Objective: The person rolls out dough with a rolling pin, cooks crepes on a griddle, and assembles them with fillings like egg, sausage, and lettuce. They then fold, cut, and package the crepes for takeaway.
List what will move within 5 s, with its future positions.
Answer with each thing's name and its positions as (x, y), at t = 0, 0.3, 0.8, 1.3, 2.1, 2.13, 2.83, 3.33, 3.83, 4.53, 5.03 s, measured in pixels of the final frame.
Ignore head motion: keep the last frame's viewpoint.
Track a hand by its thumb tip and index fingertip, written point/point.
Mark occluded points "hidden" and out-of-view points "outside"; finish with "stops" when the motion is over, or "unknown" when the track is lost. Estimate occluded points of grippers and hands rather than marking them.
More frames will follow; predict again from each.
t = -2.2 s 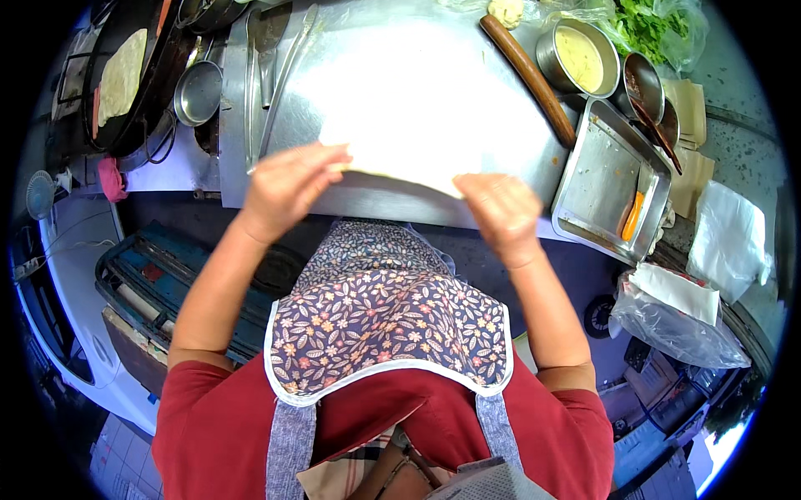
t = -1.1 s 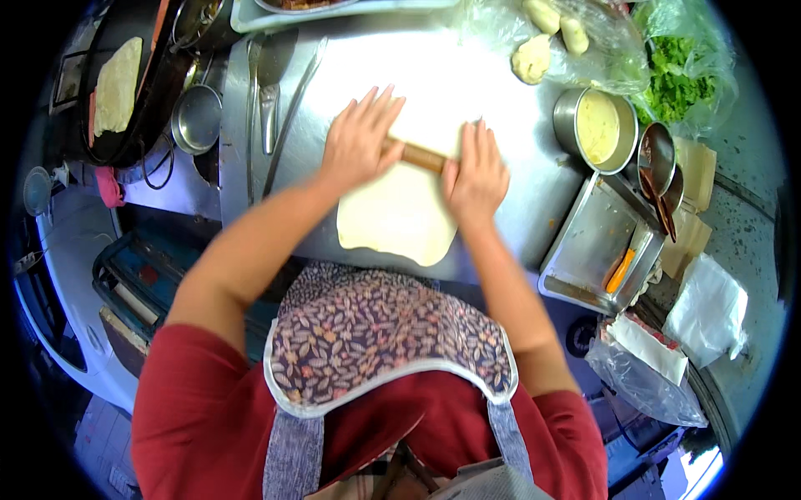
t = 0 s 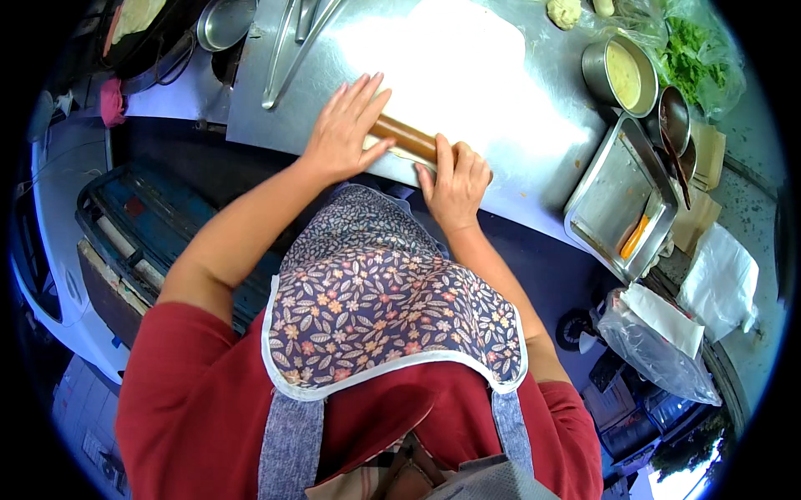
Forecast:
raw dough sheet: (444, 81) (444, 81) (444, 81) (444, 81) (444, 81) (444, 81) (444, 81) (469, 79) (561, 10) outside outside
wooden rolling pin: (407, 137) (405, 155) (462, 97) (478, 62) (452, 83) (444, 78) (476, 68) (674, 214) stops
left hand: (387, 137)/(390, 89) (375, 145)/(385, 109) (426, 79)/(437, 48) (482, 15)/outside (481, 57)/(505, 47) (475, 50)/(499, 40) (366, 107)/(370, 90) (419, 101)/(414, 87) unknown
right hand: (421, 169)/(443, 139) (448, 178)/(445, 152) (496, 119)/(517, 95) (520, 39)/(545, 19) (438, 89)/(493, 70) (431, 85)/(486, 65) (477, 103)/(512, 59) (450, 178)/(466, 157) (711, 122)/(718, 115) outside outside

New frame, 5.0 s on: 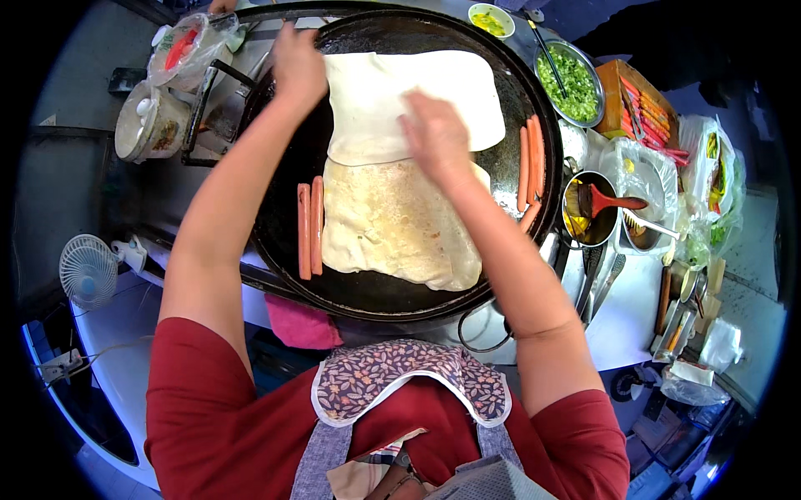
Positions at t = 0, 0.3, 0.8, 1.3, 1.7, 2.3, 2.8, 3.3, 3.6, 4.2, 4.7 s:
raw dough sheet: (407, 104) (413, 85) (415, 83) (347, 62) stops
long metal tongs: (597, 285) (597, 285) (597, 285) (590, 293) (620, 310) (554, 196) (570, 270) (665, 380) (686, 390) (642, 330) (632, 310)
cooked egg crepe: hidden hidden hidden hidden hidden (492, 191) (504, 197) (675, 286) (696, 334) (679, 332) (669, 328)
left hand: (324, 57)/(323, 39) (401, 87)/(382, 48) (464, 97)/(465, 57) (286, 296)/(289, 286) (294, 352)/(293, 340) (260, 330)/(265, 315) (442, 300)/(436, 288) (662, 327)/(666, 319) (682, 351)/(682, 340) (637, 331)/(635, 323) (622, 308)/(620, 299)
right hand: (400, 122)/(399, 100) (442, 87)/(452, 58) (465, 167)/(469, 139) (567, 329)/(599, 319) (590, 353)/(618, 342) (557, 205)/(574, 203) (579, 318)/(588, 290) (642, 412)/(659, 395) (667, 417)/(680, 409) (656, 358)/(656, 349) (678, 330)/(684, 323)

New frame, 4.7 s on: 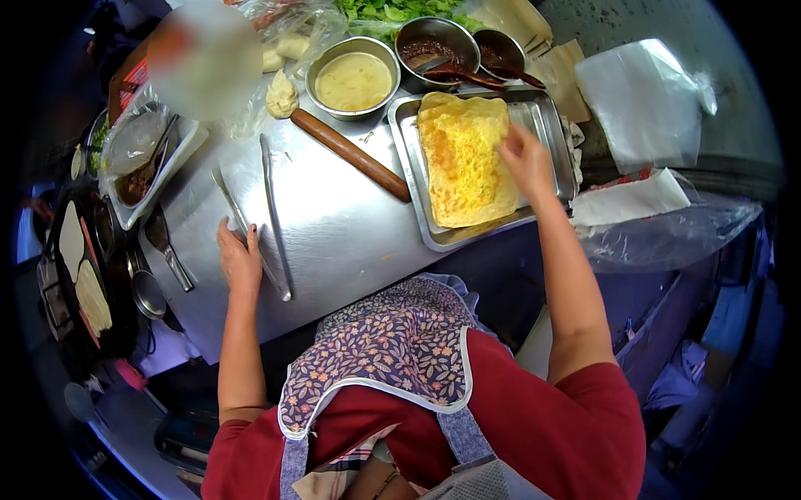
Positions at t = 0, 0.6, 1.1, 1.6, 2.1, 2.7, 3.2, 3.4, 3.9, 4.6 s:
wide wooden sauce brush: (448, 67) (467, 150) (523, 172) (499, 73) (492, 186) (521, 117) (500, 65) (498, 145) (493, 180) (480, 212)
left hand: (255, 226)/(241, 220) (431, 224)/(431, 165) (436, 228)/(447, 155) (439, 231)/(437, 167) (435, 229)/(432, 162) (444, 232)/(432, 165) (442, 234)/(432, 190) (443, 230)/(431, 196) (438, 232)/(430, 199) (435, 230)/(427, 211)
right hand: (494, 147)/(501, 127) (486, 174)/(486, 165) (553, 136)/(549, 134) (525, 69)/(520, 62) (532, 181)/(527, 175) (552, 104)/(549, 106) (522, 73)/(522, 64) (522, 166)/(521, 155) (512, 187)/(517, 175) (505, 225)/(501, 213)

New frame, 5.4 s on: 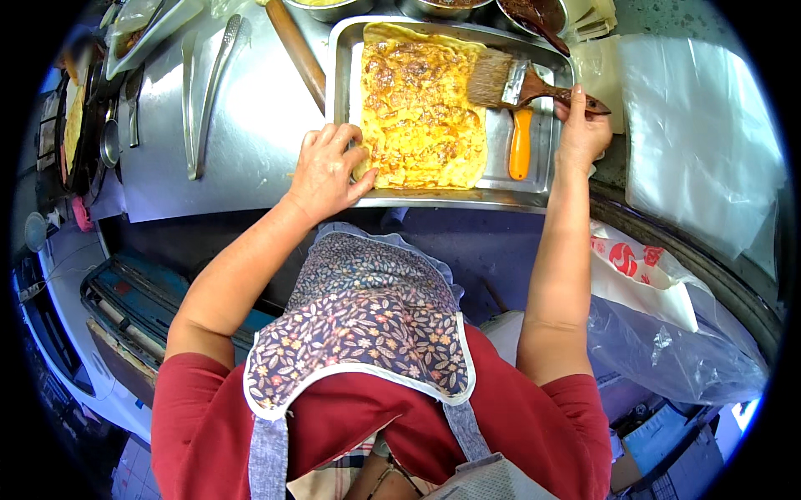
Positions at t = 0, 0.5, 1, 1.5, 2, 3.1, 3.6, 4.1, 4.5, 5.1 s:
wide wooden sauce brush: (526, 85) outside stops
orange-handled scraper: (521, 127) (521, 127) (332, 50) (67, 113) (70, 152) (200, 102) (426, 127) (522, 126) (512, 118) (512, 118)
pair of sausages: hidden hidden (63, 163) (63, 163) (68, 162) (193, 46) (427, 63) (434, 67) (411, 71) (411, 71)
left hand: (369, 172)/(365, 157) (331, 185)/(328, 173) (137, 159)/(132, 156) (77, 174)/(75, 171) (69, 168)/(69, 165) (186, 71)/(174, 55) (416, 59)/(418, 52) (450, 64)/(447, 57) (462, 172)/(469, 160) (326, 25)/(333, 3)
right hand: (570, 83)/(567, 87) (496, 71)/(496, 50) (342, 82)/(339, 43) (74, 106)/(71, 101) (72, 147)/(72, 143) (218, 134)/(208, 101) (434, 160)/(449, 135) (513, 165)/(529, 148) (532, 159)/(542, 140) outside

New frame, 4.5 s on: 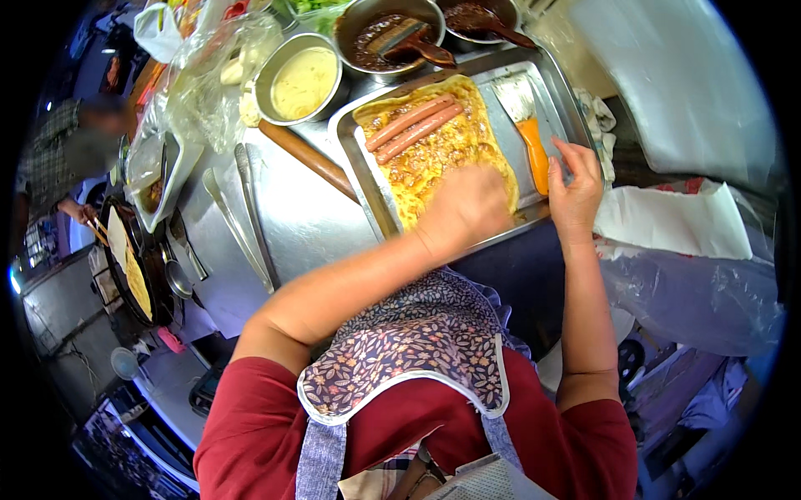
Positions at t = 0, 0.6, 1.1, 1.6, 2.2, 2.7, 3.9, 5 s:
wide wooden sauce brush: (408, 40) (408, 40) (408, 40) (408, 40) (408, 40) (408, 40) (408, 40) (452, 107)
bunch of lettuce leaves: hidden hidden hidden outside outside outside (419, 126) (430, 125)
left hand: (498, 203)/(500, 192) (318, 133)/(311, 110) (307, 127)/(307, 106) (324, 143)/(324, 121) (312, 163)/(314, 144) (312, 165)/(313, 148) (400, 137)/(391, 132) (392, 133)/(378, 132)
right hand: (554, 159)/(555, 137) outside outside outside (386, 3)/outside outside (449, 128)/(431, 115) (469, 131)/(466, 114)

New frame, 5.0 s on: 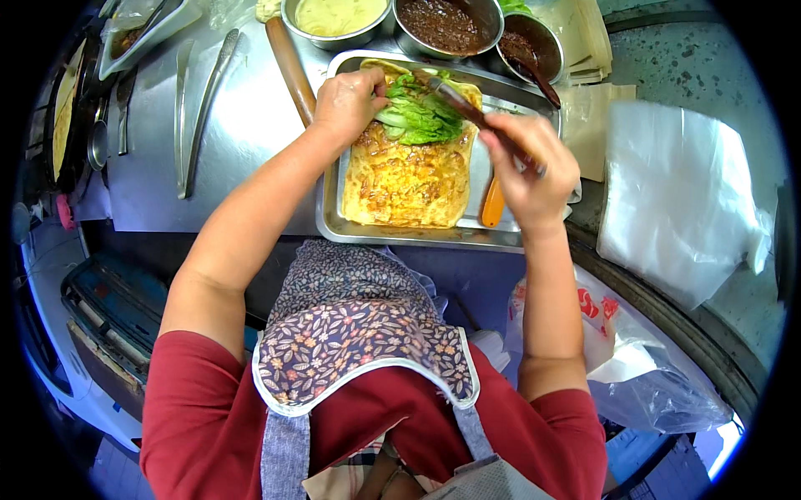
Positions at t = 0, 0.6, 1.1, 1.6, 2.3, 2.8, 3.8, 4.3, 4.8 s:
cooked egg crepe: (409, 152) (409, 152) (409, 152) (409, 152) (409, 152) (409, 152) (411, 159) (412, 167) (408, 174)
wide wooden sauce brush: (469, 110) (467, 108) (520, 107) (453, 39) stops
bunch of lettuce leaves: (419, 112) (409, 118) (421, 113) (433, 132) (433, 132) (433, 132) (433, 132) (411, 162) (413, 168)
small lettuce leaf: hidden hidden hidden hidden outside outside (450, 108) hidden hidden
left hand: (386, 99)/(376, 90) (387, 100)/(379, 91) (384, 103)/(380, 96) (374, 106)/(372, 96) (363, 117)/(360, 106) (371, 98)/(362, 87) (419, 119)/(419, 82) (401, 128)/(410, 124) (392, 143)/(404, 120)
right hand: (473, 138)/(483, 123) (522, 109)/(521, 107) (582, 106)/(578, 101) outside outside outside (459, 115)/(474, 102) (440, 162)/(435, 136) (439, 166)/(439, 141)

